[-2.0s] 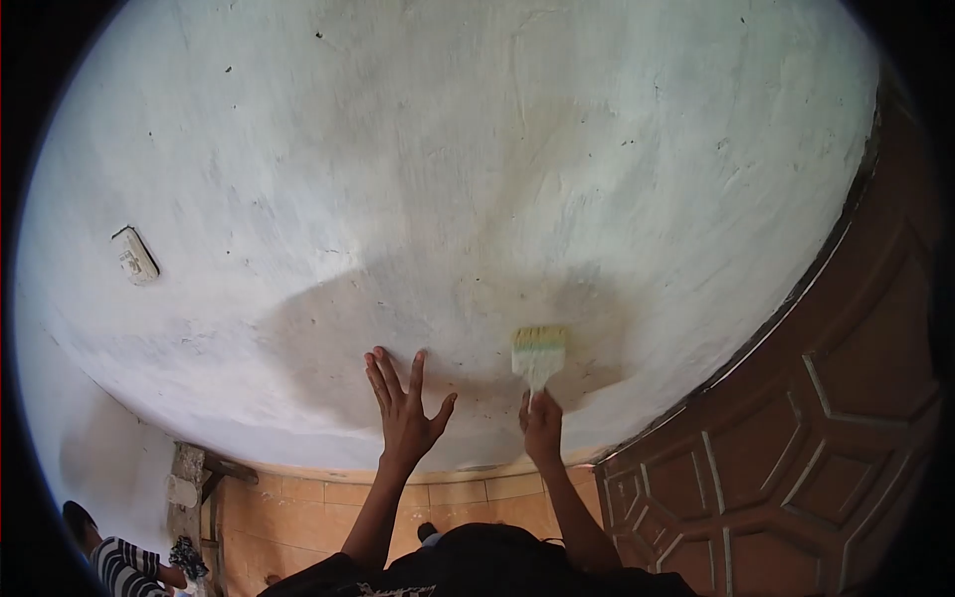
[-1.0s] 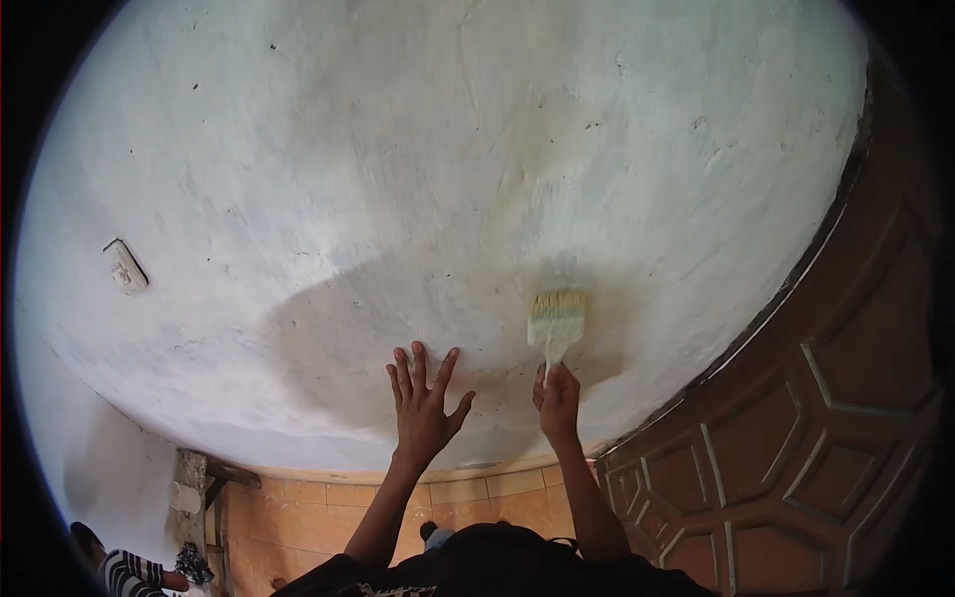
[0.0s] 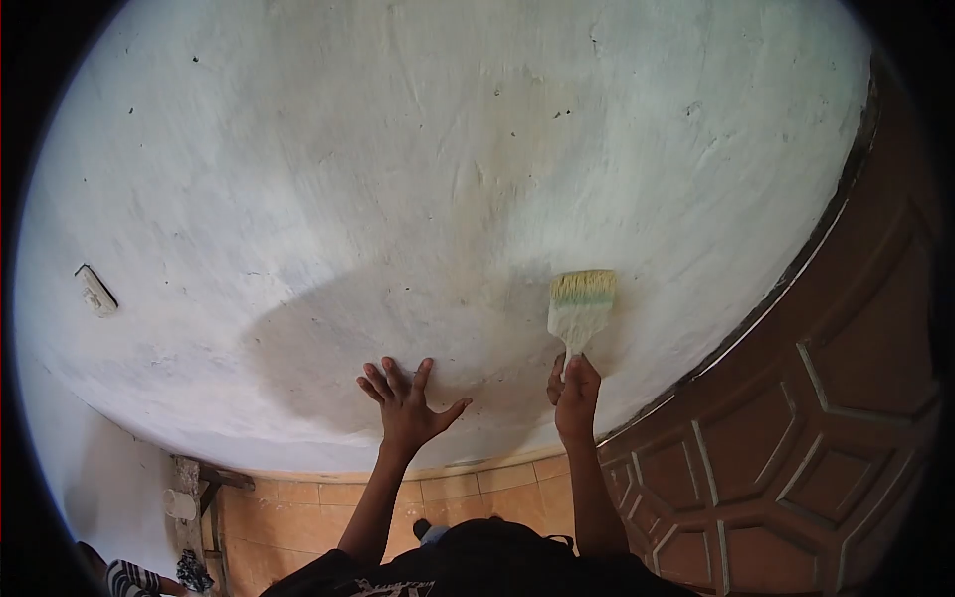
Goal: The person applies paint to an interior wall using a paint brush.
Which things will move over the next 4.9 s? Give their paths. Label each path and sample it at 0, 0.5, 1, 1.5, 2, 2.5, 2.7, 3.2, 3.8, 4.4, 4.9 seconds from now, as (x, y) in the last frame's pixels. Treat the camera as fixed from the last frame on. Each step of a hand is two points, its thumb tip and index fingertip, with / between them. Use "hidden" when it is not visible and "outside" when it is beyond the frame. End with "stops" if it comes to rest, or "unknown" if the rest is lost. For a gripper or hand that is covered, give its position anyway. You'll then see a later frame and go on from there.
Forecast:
wide white paint brush: (579, 310) (609, 302) (582, 303) (537, 322) (501, 335) (488, 349) (481, 352) (461, 351) (452, 378) (432, 399) (419, 391)
left hand: (462, 400)/(422, 356) (461, 397)/(428, 356) (458, 395)/(425, 357) (430, 410)/(397, 366) (403, 411)/(366, 367) (400, 416)/(368, 372) (378, 416)/(342, 374) (357, 409)/(320, 361) (355, 419)/(319, 363) stops
right hand: (569, 363)/(551, 374) (598, 351)/(579, 366) (575, 353)/(556, 370) (531, 375)/(516, 392) (502, 381)/(487, 400) (484, 393)/(466, 408) (475, 391)/(463, 406) (456, 386)/(445, 406) (448, 410)/(441, 429) (435, 428)/(429, 448) (418, 423)/(411, 438)

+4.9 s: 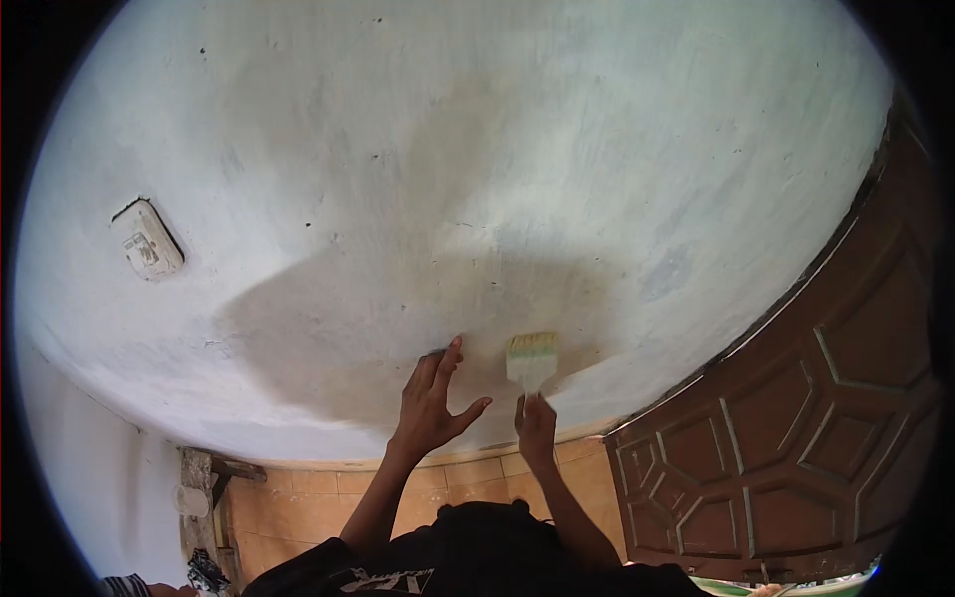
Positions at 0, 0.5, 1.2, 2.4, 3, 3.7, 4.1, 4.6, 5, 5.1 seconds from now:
wide white paint brush: (531, 363) (530, 366) (531, 357) (501, 326) (476, 340) (416, 381) (323, 348) (282, 345) (292, 375) (279, 345)
left hand: (485, 400)/(456, 336) (468, 406)/(443, 345) (447, 414)/(422, 360) (427, 415)/(404, 362) (427, 420)/(397, 367) (316, 432)/(269, 392) (262, 426)/(222, 385) (242, 418)/(210, 374) stops
right hand: (534, 394)/(519, 411) (531, 397)/(521, 418) (526, 395)/(508, 409) (499, 372)/(487, 392) (479, 377)/(473, 397) (423, 415)/(418, 431) (323, 391)/(325, 409) (277, 386)/(283, 407) (286, 416)/(293, 437) (275, 390)/(281, 412)

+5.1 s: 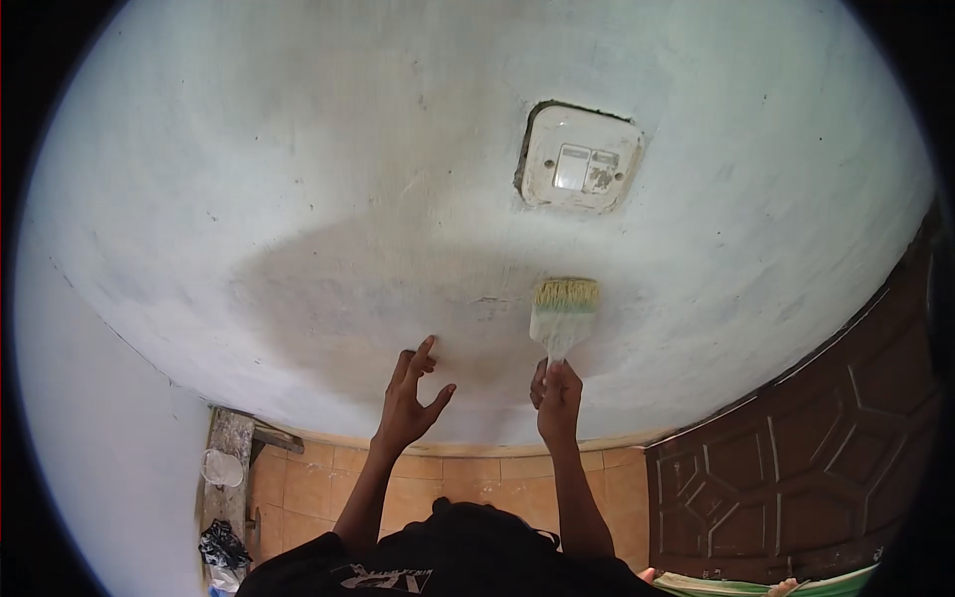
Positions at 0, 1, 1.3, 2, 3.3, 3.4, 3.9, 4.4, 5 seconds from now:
wide white paint brush: (563, 316) (532, 347) (517, 371) (510, 348) (429, 304) (426, 353) (407, 347) (399, 344) (384, 371)
left hand: (451, 387)/(430, 337) (460, 395)/(434, 339) (455, 411)/(421, 356) (389, 412)/(346, 360) (338, 394)/(306, 334) (340, 392)/(307, 330) (339, 390)/(306, 330) (341, 389)/(307, 331) (296, 392)/(265, 336)
right hand: (553, 361)/(540, 386) (538, 386)/(522, 408) (523, 406)/(515, 427) (507, 391)/(497, 411) (415, 352)/(404, 376) (415, 385)/(408, 405) (399, 376)/(394, 396) (393, 378)/(392, 394) (381, 401)/(382, 421)

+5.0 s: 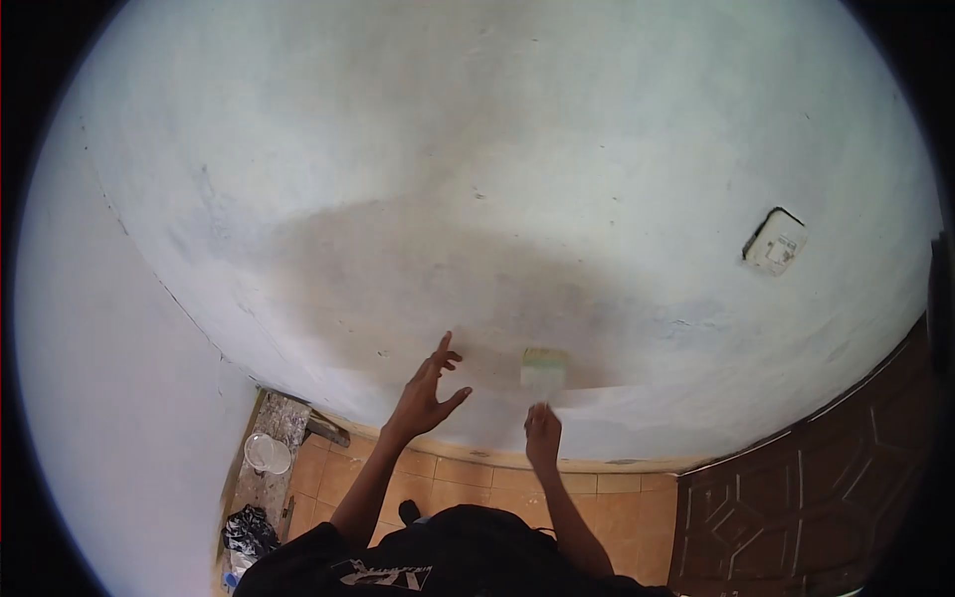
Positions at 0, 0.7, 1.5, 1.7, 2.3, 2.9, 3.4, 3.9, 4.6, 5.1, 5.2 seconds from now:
wide white paint brush: (543, 376) (499, 334) (462, 349) (458, 343) (427, 290) (416, 278) (392, 279) (379, 278) (357, 334) (356, 329) (346, 337)
left hand: (470, 390)/(446, 330) (399, 378)/(376, 318) (378, 372)/(363, 311) (381, 376)/(368, 314) (339, 358)/(317, 304) (352, 354)/(324, 304) (354, 357)/(324, 307) (316, 357)/(291, 306) (291, 350)/(275, 297) stops
right hand: (540, 404)/(532, 423) (485, 374)/(478, 393) (454, 380)/(446, 399) (442, 376)/(435, 398) (418, 328)/(407, 352) (405, 315)/(402, 340) (387, 317)/(387, 341) (370, 319)/(368, 344) (347, 362)/(346, 382) (344, 356)/(343, 376) (337, 363)/(335, 383)

